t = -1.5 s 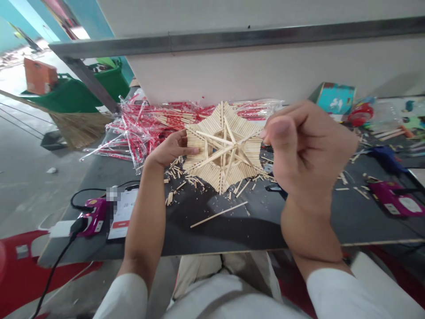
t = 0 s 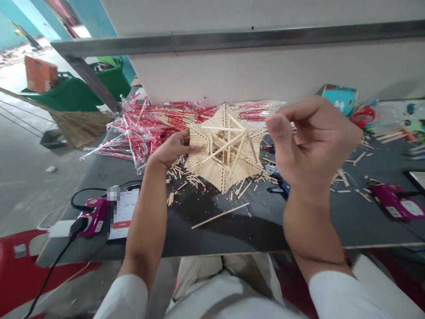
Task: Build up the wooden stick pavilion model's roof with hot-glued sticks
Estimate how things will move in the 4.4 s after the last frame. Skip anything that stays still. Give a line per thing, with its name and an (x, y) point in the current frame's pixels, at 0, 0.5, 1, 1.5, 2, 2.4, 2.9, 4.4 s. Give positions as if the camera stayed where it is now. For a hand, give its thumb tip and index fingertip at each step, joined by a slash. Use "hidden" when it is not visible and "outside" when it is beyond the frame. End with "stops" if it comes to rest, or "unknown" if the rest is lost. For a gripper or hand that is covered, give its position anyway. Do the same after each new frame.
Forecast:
left hand: (203, 151)/(204, 136) (201, 150)/(202, 136) (202, 149)/(195, 147) (189, 139)/(188, 138) (216, 146)/(220, 142) (219, 152)/(222, 144) (220, 154)/(222, 143) (202, 139)/(196, 135)
right hand: (269, 116)/(268, 126) (275, 111)/(267, 111) (252, 131)/(249, 130) (246, 141)/(243, 142) (231, 148)/(227, 150) (231, 149)/(227, 151) (240, 143)/(236, 146) (246, 163)/(247, 153)

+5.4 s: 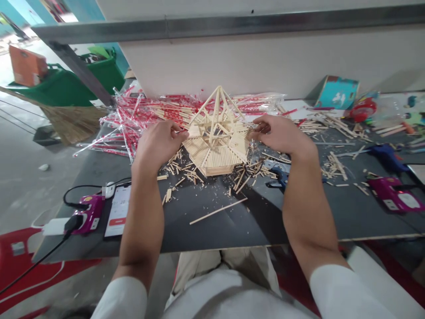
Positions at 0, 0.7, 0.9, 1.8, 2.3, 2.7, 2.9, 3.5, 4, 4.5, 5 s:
clear plastic ruler: (274, 165) (274, 165) (274, 165) (274, 165) (274, 165) (274, 165) (274, 165) (266, 167) (261, 168) (251, 165) (231, 159)
left hand: (188, 134)/(182, 136) (207, 134)/(209, 138) (212, 134)/(208, 143) (212, 136)/(207, 139) (213, 139)/(205, 147) (177, 145)/(177, 147) (189, 160)/(190, 158) (199, 164)/(199, 159) (194, 162)/(194, 159) (199, 164)/(195, 165) (214, 167)/(210, 172)
right hand: (250, 137)/(251, 126) (283, 162)/(290, 155) (285, 184)/(297, 175) (266, 205)/(262, 201) (255, 210)/(252, 206) (269, 198)/(266, 194) (283, 169)/(279, 167) (270, 164)/(268, 160) (270, 167)/(270, 166) unknown

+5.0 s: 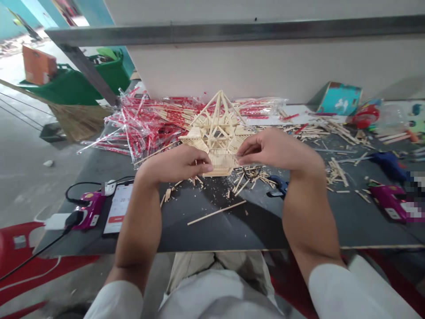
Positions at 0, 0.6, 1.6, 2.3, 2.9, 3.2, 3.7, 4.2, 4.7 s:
clear plastic ruler: (227, 160) (234, 163) hidden (224, 167) (226, 165) (230, 164) (238, 162) hidden hidden
left hand: (213, 169)/(209, 174) (213, 159)/(206, 157) (217, 157)/(209, 154) (219, 159)/(214, 161) (221, 156)/(212, 160) (219, 155)/(211, 159) (195, 159)/(187, 162) (190, 157)/(175, 163) (191, 147)/(186, 152)
right hand: (239, 162)/(240, 159) (233, 164)/(232, 132) (239, 153)/(252, 161) (239, 151)/(251, 160) (239, 151)/(251, 158) (239, 151)/(250, 158) (245, 153)/(250, 155) (246, 157)/(260, 167) (241, 161)/(258, 167)

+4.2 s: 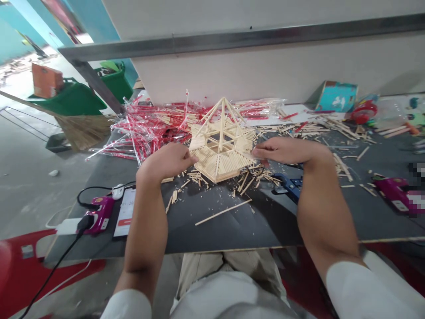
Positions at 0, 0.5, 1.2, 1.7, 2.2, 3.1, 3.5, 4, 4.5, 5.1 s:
clear plastic ruler: (244, 153) (243, 159) (231, 156) (242, 151) (242, 143) (242, 140) stops
left hand: (196, 158)/(182, 165) (197, 149)/(191, 154) (223, 157)/(218, 160) (222, 151)/(218, 153) (220, 143)/(216, 150) (219, 144)/(215, 148) (220, 143)/(215, 148) (220, 143)/(214, 148) stops
right hand: (250, 156)/(264, 165) (246, 159)/(262, 165) (234, 160)/(239, 160) (259, 154)/(263, 153) (260, 142)/(265, 141) (259, 139)/(270, 134) stops

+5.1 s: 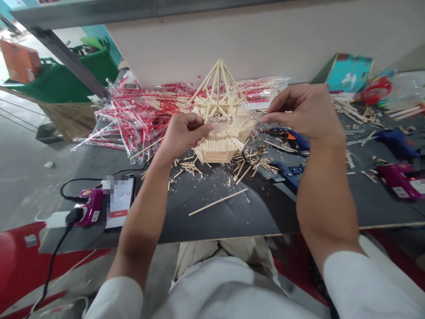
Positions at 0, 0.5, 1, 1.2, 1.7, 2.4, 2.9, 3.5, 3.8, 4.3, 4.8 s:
clear plastic ruler: (238, 122) (238, 122) (239, 121) (239, 125) (242, 134) (241, 122) (251, 116) (267, 108) (267, 101) (243, 106) (245, 108)
left hand: (211, 127)/(202, 133) (211, 127)/(203, 134) (211, 127)/(203, 133) (213, 130)/(205, 138) (215, 136)/(209, 144) (208, 122)/(203, 118) (207, 125)/(209, 121) (208, 128)/(210, 124) (209, 130)/(209, 122) (207, 130)/(208, 105) (210, 130)/(210, 100)
right hand: (258, 123)/(270, 115) (258, 121)/(271, 114) (259, 121)/(271, 113) (258, 124)/(268, 117) (264, 133)/(270, 127) (267, 137)/(286, 127) (269, 119)/(282, 115) (280, 116)/(286, 110) (276, 111)/(278, 98) (249, 117)/(247, 97) (249, 116)/(244, 97)

